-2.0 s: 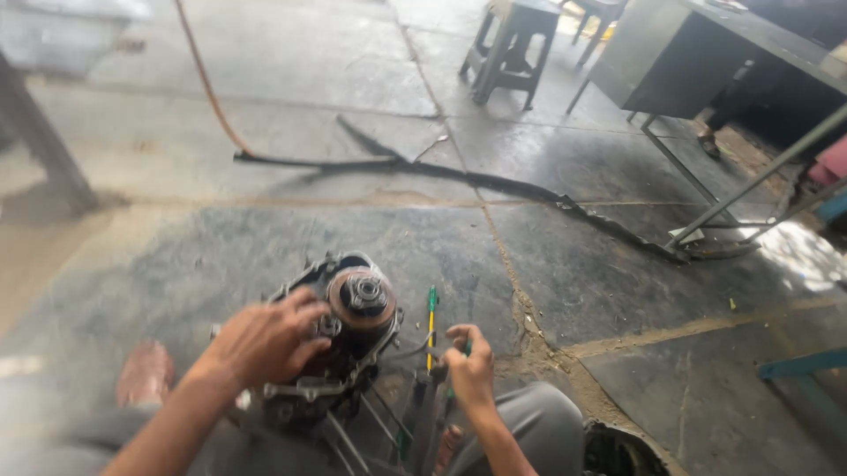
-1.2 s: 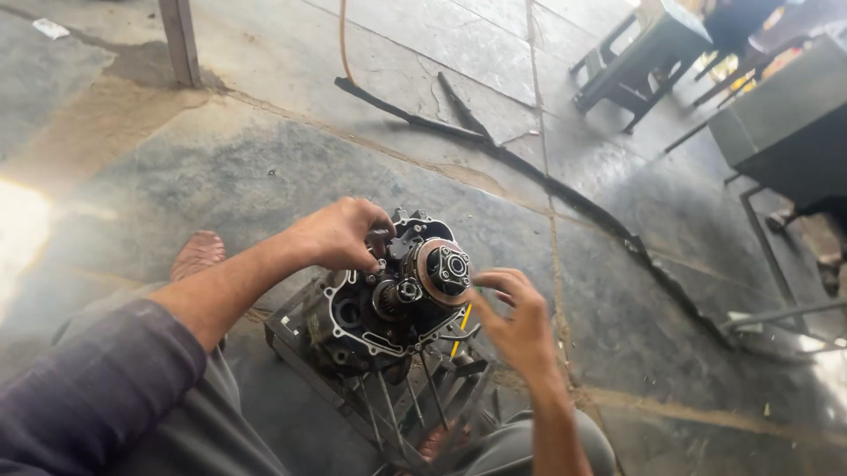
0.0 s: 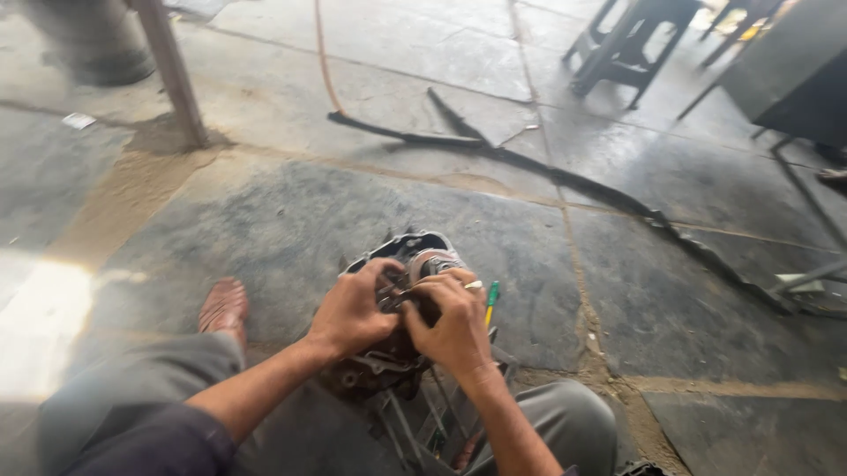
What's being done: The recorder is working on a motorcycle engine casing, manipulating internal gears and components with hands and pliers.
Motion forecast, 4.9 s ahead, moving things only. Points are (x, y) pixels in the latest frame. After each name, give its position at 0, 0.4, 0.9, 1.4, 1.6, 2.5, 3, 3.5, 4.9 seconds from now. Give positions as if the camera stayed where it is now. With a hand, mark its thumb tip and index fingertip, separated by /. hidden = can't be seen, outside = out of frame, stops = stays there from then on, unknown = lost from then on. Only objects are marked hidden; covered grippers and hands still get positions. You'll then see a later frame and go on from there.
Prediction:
small metal pliers: hidden hidden hidden hidden hidden hidden (319, 311) (316, 293) (323, 242)
right hand: (403, 308)/(414, 291) (405, 299)/(415, 283) (411, 303)/(421, 285) (414, 300)/(427, 287) (417, 303)/(427, 290) (419, 307)/(426, 299) (428, 311)/(429, 302) (417, 304)/(421, 301) (424, 316)/(427, 301)

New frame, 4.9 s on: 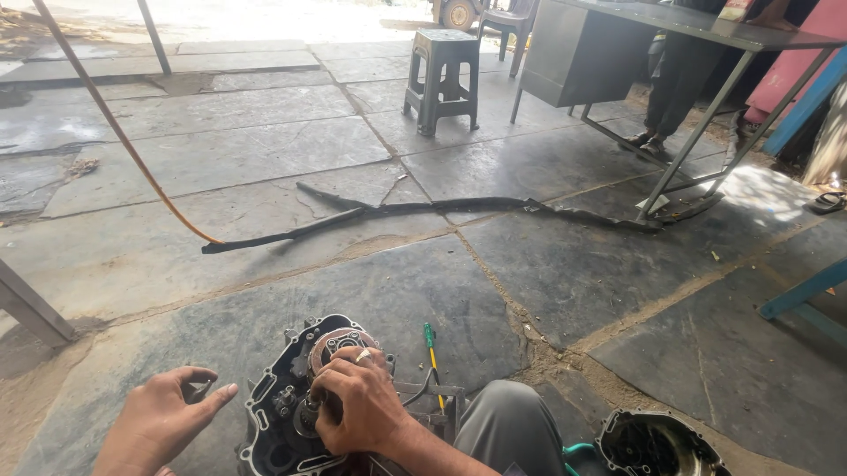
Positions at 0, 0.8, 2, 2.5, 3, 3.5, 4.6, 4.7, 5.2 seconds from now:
small metal pliers: (199, 391) (201, 393) (297, 391) (282, 405) (292, 406) (287, 411) (280, 407) (281, 413) (287, 410)
left hand: (233, 389)/(208, 379) (234, 394)/(210, 385) (321, 402)/(306, 361) (314, 415)/(298, 369) (310, 404)/(300, 375) (308, 408)/(298, 374) (302, 402)/(294, 386) (302, 404)/(297, 388) (304, 406)/(301, 392)
right hand: (320, 412)/(318, 396) (301, 421)/(312, 386) (312, 406)/(313, 396) (303, 408)/(312, 395) (305, 401)/(308, 392) (300, 410)/(305, 398) (532, 202)/(640, 151) (440, 308)/(527, 272) (326, 424)/(346, 347)

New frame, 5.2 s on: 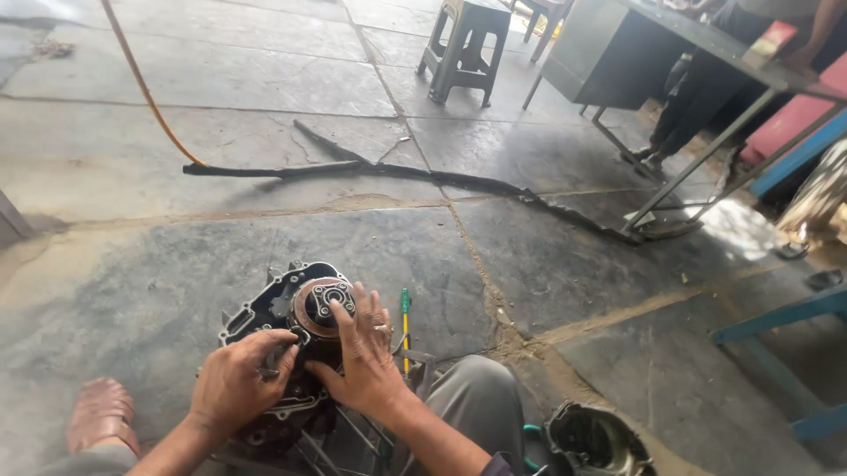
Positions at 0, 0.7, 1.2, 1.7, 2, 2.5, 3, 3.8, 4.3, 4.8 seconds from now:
small metal pliers: (278, 354) (278, 356) (277, 357) (274, 357) (278, 355) (270, 359) (246, 352) (268, 361) stops
left hand: (296, 352)/(293, 338) (299, 355)/(299, 341) (298, 365)/(293, 337) (299, 364)/(288, 335) (296, 363)/(292, 333) (297, 360)/(291, 328) (256, 344)/(259, 322) (290, 368)/(278, 337) (288, 368)/(276, 341) (279, 375)/(278, 332)
right hand: (315, 372)/(344, 299) (332, 300)/(348, 269) (310, 362)/(302, 346) (314, 353)/(302, 347) (312, 351)/(301, 345) (306, 351)/(300, 340) (309, 351)/(303, 345) (306, 349)/(305, 343) (303, 361)/(297, 328) (296, 365)/(296, 335)

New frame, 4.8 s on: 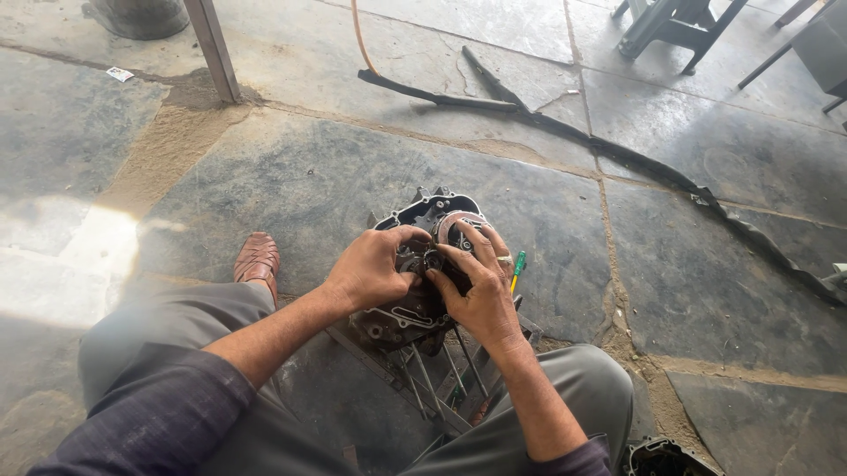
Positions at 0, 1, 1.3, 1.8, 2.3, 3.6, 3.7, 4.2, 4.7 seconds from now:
left hand: (414, 276)/(425, 239) (421, 280)/(431, 249) (423, 278)/(431, 248) (426, 274)/(429, 245) stops

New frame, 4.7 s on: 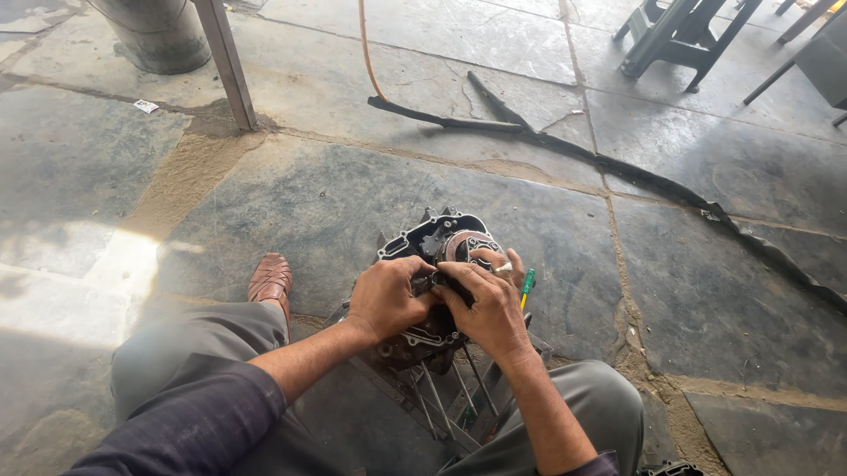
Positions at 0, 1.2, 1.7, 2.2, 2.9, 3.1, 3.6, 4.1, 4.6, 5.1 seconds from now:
left hand: (439, 292)/(433, 274) (435, 306)/(430, 272) (433, 307)/(429, 274) (432, 306)/(430, 274) (434, 308)/(430, 275) (432, 307)/(430, 276) (431, 307)/(429, 275) (430, 304)/(430, 276) (431, 307)/(430, 275) (434, 301)/(433, 275)
right hand: (436, 289)/(442, 266) (433, 291)/(451, 283) (435, 290)/(449, 284) (436, 290)/(446, 283) (443, 294)/(446, 286) (441, 293)/(446, 285) (436, 292)/(446, 282) (434, 294)/(445, 280) (434, 290)/(446, 284) (440, 292)/(453, 277)

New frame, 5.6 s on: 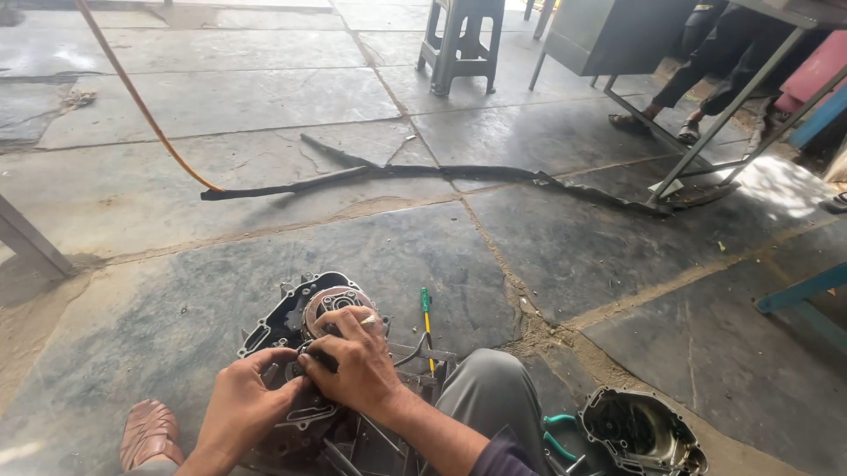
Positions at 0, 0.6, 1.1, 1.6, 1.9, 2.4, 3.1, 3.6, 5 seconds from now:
small metal pliers: (281, 373) (282, 371) (276, 372) (275, 379) (274, 379) (276, 377) (275, 378) (278, 378) (271, 356)
left hand: (306, 377)/(296, 355) (299, 379)/(292, 352) (294, 381)/(289, 353) (294, 383)/(286, 355) (290, 387)/(286, 356) (291, 389)/(286, 358) (291, 390)/(285, 358) (291, 392)/(286, 360) (294, 362)/(281, 339)

